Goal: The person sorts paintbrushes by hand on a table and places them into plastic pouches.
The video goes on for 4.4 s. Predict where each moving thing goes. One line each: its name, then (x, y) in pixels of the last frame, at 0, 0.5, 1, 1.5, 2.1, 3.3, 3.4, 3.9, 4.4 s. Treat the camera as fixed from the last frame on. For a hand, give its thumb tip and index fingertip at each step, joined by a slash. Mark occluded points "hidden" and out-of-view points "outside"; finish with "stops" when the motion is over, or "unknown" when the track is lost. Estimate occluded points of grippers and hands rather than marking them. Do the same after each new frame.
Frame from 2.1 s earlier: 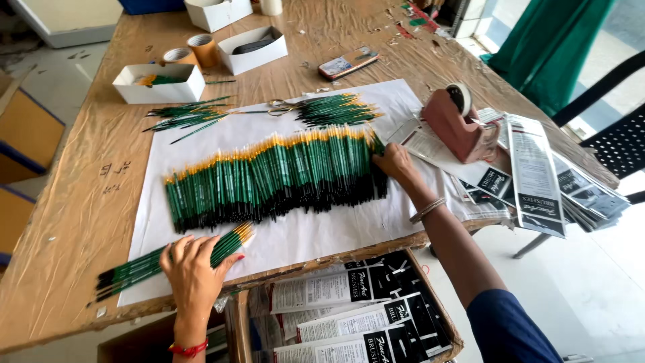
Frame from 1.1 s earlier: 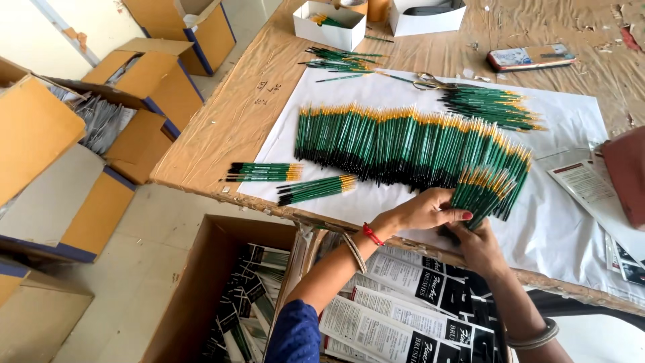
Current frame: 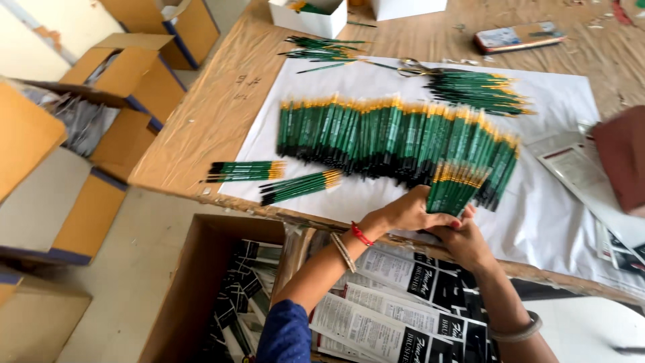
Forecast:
bunch of green paintbrushes: (451, 195) (460, 199) (449, 198) (444, 195) (452, 196) (444, 188) (448, 189) (395, 201) (349, 194)
left hand: (456, 224)/(468, 212) (452, 227)/(472, 216) (407, 165)/(427, 168) (439, 187)/(429, 181) (446, 175)/(445, 179) (446, 171)/(456, 171) (463, 186)/(465, 183) (420, 196)/(405, 203) (373, 206)/(350, 186)
right hand: (432, 224)/(430, 220) (440, 229)/(436, 224) (428, 223)/(422, 215) (421, 221)/(416, 215) (428, 221)/(419, 212) (429, 224)/(421, 210) (428, 225)/(421, 216) (428, 217)/(417, 196) (509, 164)/(502, 171)

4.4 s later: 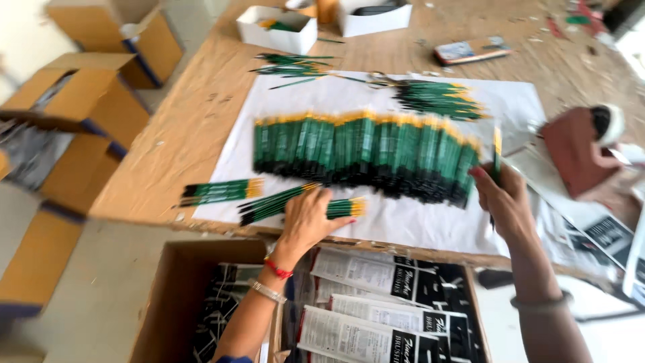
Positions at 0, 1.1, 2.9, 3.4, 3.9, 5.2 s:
bunch of green paintbrushes: hidden (543, 192) (428, 209) stops
right hand: (476, 170)/(471, 177) (510, 184)/(510, 180) (410, 237)/(400, 228) (413, 235)/(403, 226) (411, 241)/(402, 231) (406, 239)/(403, 227)

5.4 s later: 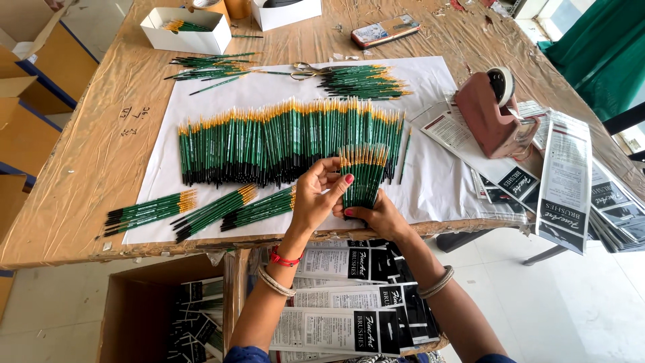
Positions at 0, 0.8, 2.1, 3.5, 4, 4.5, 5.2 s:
bunch of green paintbrushes: (362, 179) (366, 175) (366, 176) (376, 172) (376, 172) (379, 173) (379, 177)
right hand: (347, 210)/(339, 199) (350, 206)/(341, 192) (349, 206)/(342, 199) (357, 204)/(348, 197) stops

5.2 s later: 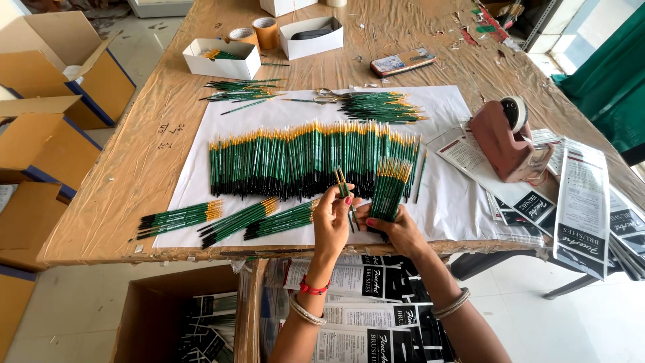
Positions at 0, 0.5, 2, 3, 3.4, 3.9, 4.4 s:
bunch of green paintbrushes: (387, 194) (377, 195) (363, 197) (347, 212) (348, 221) (340, 230) (368, 220)
bunch of green paintbrushes: hidden hidden hidden hidden (415, 163) (454, 177) (396, 208)
left hand: (349, 197)/(351, 189) (372, 192)/(365, 192) (378, 196)/(375, 192) (375, 227)/(354, 203) (378, 229)/(356, 206) (374, 218)/(356, 204) (404, 223)/(408, 217)
right hand: (368, 221)/(359, 212) (362, 226)/(357, 223) (360, 229)/(354, 220) (423, 156)/(431, 159) (411, 154)/(421, 157) (430, 186)/(423, 189) (384, 229)/(380, 227)

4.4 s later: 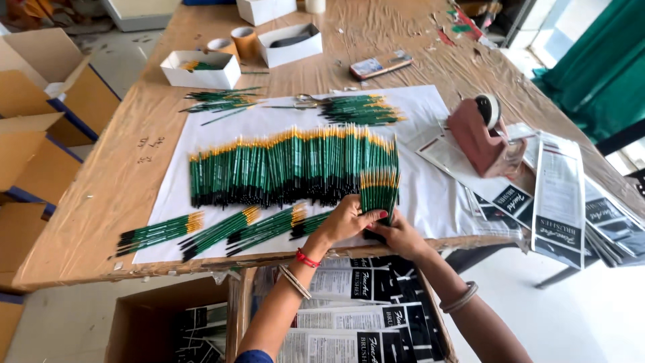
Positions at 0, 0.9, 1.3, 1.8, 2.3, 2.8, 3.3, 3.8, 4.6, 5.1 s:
bunch of green paintbrushes: (378, 202) (372, 197) (375, 199) (369, 199) (372, 197) (376, 196) (382, 208) (410, 212) (407, 205) (407, 204)
bunch of green paintbrushes: hidden hidden hidden hidden hidden hidden hidden (392, 165) (516, 170) (358, 203)
left hand: (384, 215)/(388, 209) (356, 191)/(355, 188) (352, 184)/(358, 181) (362, 183)/(367, 186) (379, 188)/(378, 189) (388, 193)/(386, 192) (392, 208)/(384, 215) (435, 223)/(407, 205) (435, 211)/(420, 196) (339, 188)/(361, 182)
right hand: (369, 223)/(365, 222) (362, 226)/(351, 221) (363, 228)/(353, 218) (365, 228)/(357, 218) (369, 229)/(358, 218) (371, 232)/(366, 230) (433, 156)/(427, 162) (388, 159)/(408, 159) (481, 176)/(478, 167) (350, 222)/(346, 223)

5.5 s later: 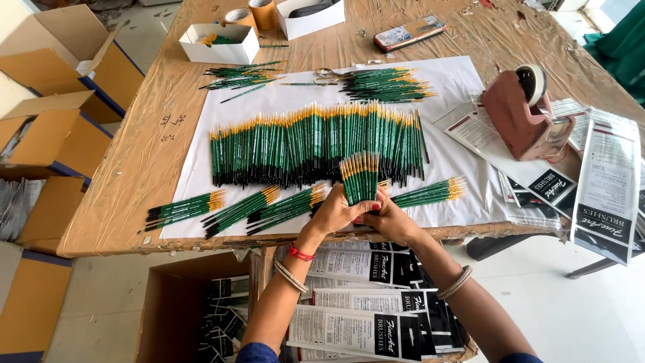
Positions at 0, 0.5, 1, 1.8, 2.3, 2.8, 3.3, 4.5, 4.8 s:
bunch of green paintbrushes: (360, 184) (357, 185) (361, 187) (367, 187) (358, 182) (361, 178) (365, 179) (347, 198) (344, 197)
left hand: (379, 205)/(380, 199) (374, 208)/(383, 192) (345, 182)/(351, 169) (362, 176)/(359, 177) (337, 165)/(344, 167) (348, 168)/(358, 170) (374, 175)/(376, 175) (364, 193)/(357, 216) (363, 191)/(357, 213)
right hand: (356, 216)/(354, 193) (355, 216)/(352, 209) (353, 215)/(344, 210) (358, 213)/(351, 207) (356, 215)/(345, 206) (359, 214)/(352, 210) (361, 214)/(355, 208) (411, 133)/(434, 131) (422, 124)/(429, 127)

